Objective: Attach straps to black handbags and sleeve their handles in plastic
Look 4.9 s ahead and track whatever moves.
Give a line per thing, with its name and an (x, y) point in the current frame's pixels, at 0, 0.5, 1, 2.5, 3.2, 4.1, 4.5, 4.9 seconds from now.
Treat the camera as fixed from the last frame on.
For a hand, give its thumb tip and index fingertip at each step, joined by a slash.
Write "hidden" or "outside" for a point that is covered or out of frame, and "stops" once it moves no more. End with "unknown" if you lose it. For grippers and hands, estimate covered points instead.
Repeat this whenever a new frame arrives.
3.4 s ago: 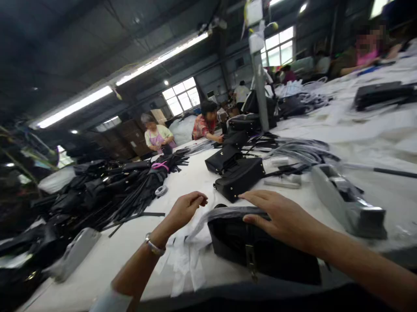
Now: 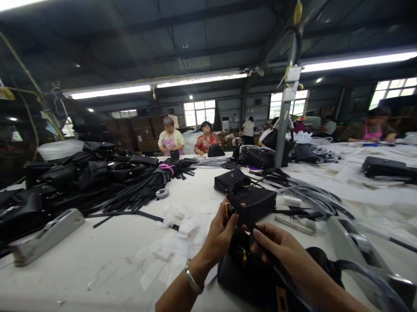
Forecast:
black strap in clear plastic sleeve: (264, 243) (261, 243) (263, 234) (280, 246) (308, 238) (309, 245) (306, 247) (306, 250)
gold metal buckle: (229, 211) (240, 214) (248, 224) (270, 237) (268, 239) (276, 241) (274, 243) (278, 249)
left hand: (238, 213)/(233, 195) (244, 220)/(245, 209) (249, 230)/(244, 225) (274, 245)/(273, 232) (275, 243)/(275, 233) (277, 241)/(275, 229) (280, 246)/(276, 229) (280, 251)/(276, 229)
right hand: (251, 231)/(247, 235) (251, 236)/(242, 232) (260, 228)/(252, 221) (270, 201)/(253, 200) (312, 227)/(300, 220) (305, 238)/(291, 232) (311, 239)/(300, 237) (315, 243)/(305, 240)

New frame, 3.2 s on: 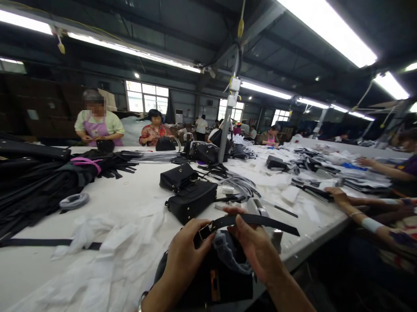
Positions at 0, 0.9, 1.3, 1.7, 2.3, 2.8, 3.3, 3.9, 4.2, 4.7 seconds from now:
black handbag with gold clasp: (212, 277) (212, 277) (212, 277) (212, 277) (212, 277) (212, 277) (212, 277) (212, 277) (212, 277) (200, 283)
black strap in clear plastic sleeve: (235, 224) (235, 229) (233, 231) (233, 234) (231, 237) (233, 251) (227, 270) (218, 264) (212, 272) (199, 295)
gold metal buckle: (205, 232) (211, 233) (210, 235) (212, 240) (212, 238) (202, 238) (201, 243) (208, 232) (201, 243) (192, 262)
left hand: (211, 234)/(212, 225) (212, 233)/(212, 221) (214, 236)/(212, 220) (214, 241)/(213, 220) (218, 246)/(214, 226) (203, 244)/(200, 226) (210, 253)/(207, 233) (167, 243)/(167, 238) (127, 235)/(125, 231) (177, 271)/(181, 247)
right hand: (238, 215)/(230, 209) (232, 224)/(224, 221) (237, 223)/(230, 224) (239, 227)/(233, 225) (231, 222)/(227, 219) (271, 187)/(263, 189) (224, 229)/(240, 243) (206, 236)/(204, 229) (198, 241)/(189, 227) (212, 163)/(201, 174)

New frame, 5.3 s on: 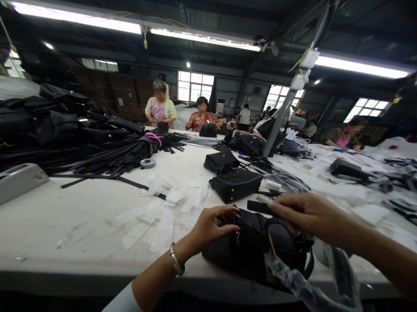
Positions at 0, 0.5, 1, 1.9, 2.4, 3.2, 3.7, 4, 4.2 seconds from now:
black handbag with gold clasp: (255, 247) (257, 251) (256, 254) (259, 244) (269, 246) (259, 248) (260, 249) (278, 248) (288, 253)
black strap in clear plastic sleeve: (287, 269) (289, 286) (298, 293) (353, 289) (342, 245) (295, 270) (301, 258) (300, 249) (299, 224)
gold metal buckle: (272, 245) (272, 257) (276, 261) hidden hidden (276, 246) (275, 235) (269, 230) (273, 221)
left hand: (240, 230)/(240, 211) (244, 233)/(240, 210) (249, 239)/(241, 211) (236, 230)/(235, 219) unknown
right hand: (270, 206)/(286, 225) (248, 217)/(265, 231) (240, 222)/(257, 233) (247, 224)/(233, 208) (235, 225)/(232, 215) (240, 227)/(237, 216) (249, 219)/(236, 200) (299, 260)/(277, 235) (303, 231)/(284, 224)

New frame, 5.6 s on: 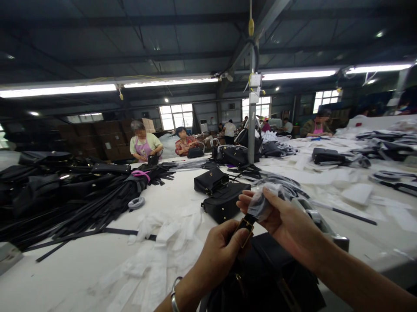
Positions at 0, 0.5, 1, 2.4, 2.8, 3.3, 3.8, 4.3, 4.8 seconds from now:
black handbag with gold clasp: (267, 277) (267, 277) (267, 277) (247, 282) (250, 266) (247, 266) (252, 267) (248, 270) (252, 270)
black strap in clear plastic sleeve: (262, 203) (260, 206) (268, 215) (249, 200) (239, 187) (262, 203) (263, 206) (259, 214) (259, 214)
gold metal buckle: (246, 236) (242, 230) (246, 246) (240, 219) (232, 206) (252, 217) (257, 215) (260, 220) (259, 223)
left hand: (248, 229)/(249, 242) (251, 231)/(245, 228) (237, 234)/(243, 243) (216, 274)/(215, 257) (224, 259)/(223, 254) (223, 261)/(226, 259) (224, 257)/(226, 256) (223, 264)/(226, 263) (227, 269)/(228, 267)
right hand: (261, 190)/(248, 192) (249, 212)/(236, 206) (245, 217)/(240, 203) (226, 219)/(220, 219) (221, 210)/(216, 207) (228, 265)/(238, 269) (235, 268)/(239, 256) (231, 266)/(237, 261) (233, 271)/(241, 276)

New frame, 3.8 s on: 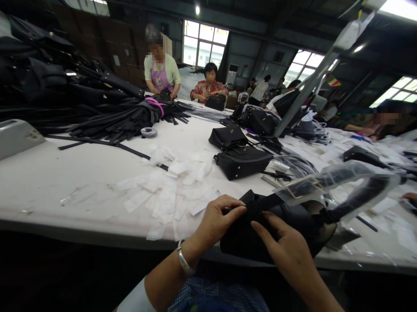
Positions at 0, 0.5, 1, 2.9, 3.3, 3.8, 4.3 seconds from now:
black handbag with gold clasp: (274, 227) (265, 227) (266, 227) (271, 207) (276, 209) stops
black strap in clear plastic sleeve: (323, 182) (315, 188) (315, 188) (305, 175) (301, 171) (301, 167) (303, 171)
gold metal buckle: (304, 187) (304, 193) (300, 195) (311, 182) stops
small translucent white sleeve: hidden hidden hidden hidden hidden (219, 190) (229, 234)
left hand: (245, 209)/(247, 208) (242, 214)/(244, 213) (245, 218)/(245, 216) (242, 236)/(243, 248) (221, 204)/(227, 205) (225, 190)/(225, 191) (231, 239)/(227, 218)
right hand: (253, 220)/(254, 212) (251, 218)/(252, 215) (250, 221)/(254, 227) (252, 246)/(242, 235) (259, 234)/(243, 228) (245, 241)/(231, 238) (238, 237)/(228, 234)

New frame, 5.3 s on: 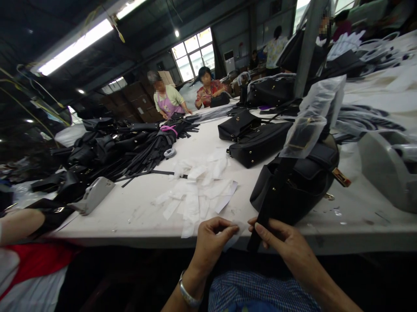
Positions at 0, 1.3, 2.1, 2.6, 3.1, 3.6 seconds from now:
black strap in clear plastic sleeve: (306, 130) (309, 135) (305, 130) (299, 121) (305, 121) (310, 125)
gold metal buckle: (302, 136) (302, 136) (300, 135) (293, 130) (299, 130) (303, 133)
small translucent white sleeve: (236, 234) (230, 253) (253, 211) (258, 198) (261, 198) (266, 197)
left hand: (238, 227)/(235, 229) (237, 241)/(235, 242) (259, 195)/(259, 202) (259, 181)/(263, 190) (258, 197)/(259, 200) (260, 209)/(269, 203)
right hand: (255, 225)/(248, 221) (248, 218)/(244, 214) (267, 207)/(261, 215) (264, 191)/(263, 196) (266, 192)/(266, 201) (269, 193)/(269, 209)

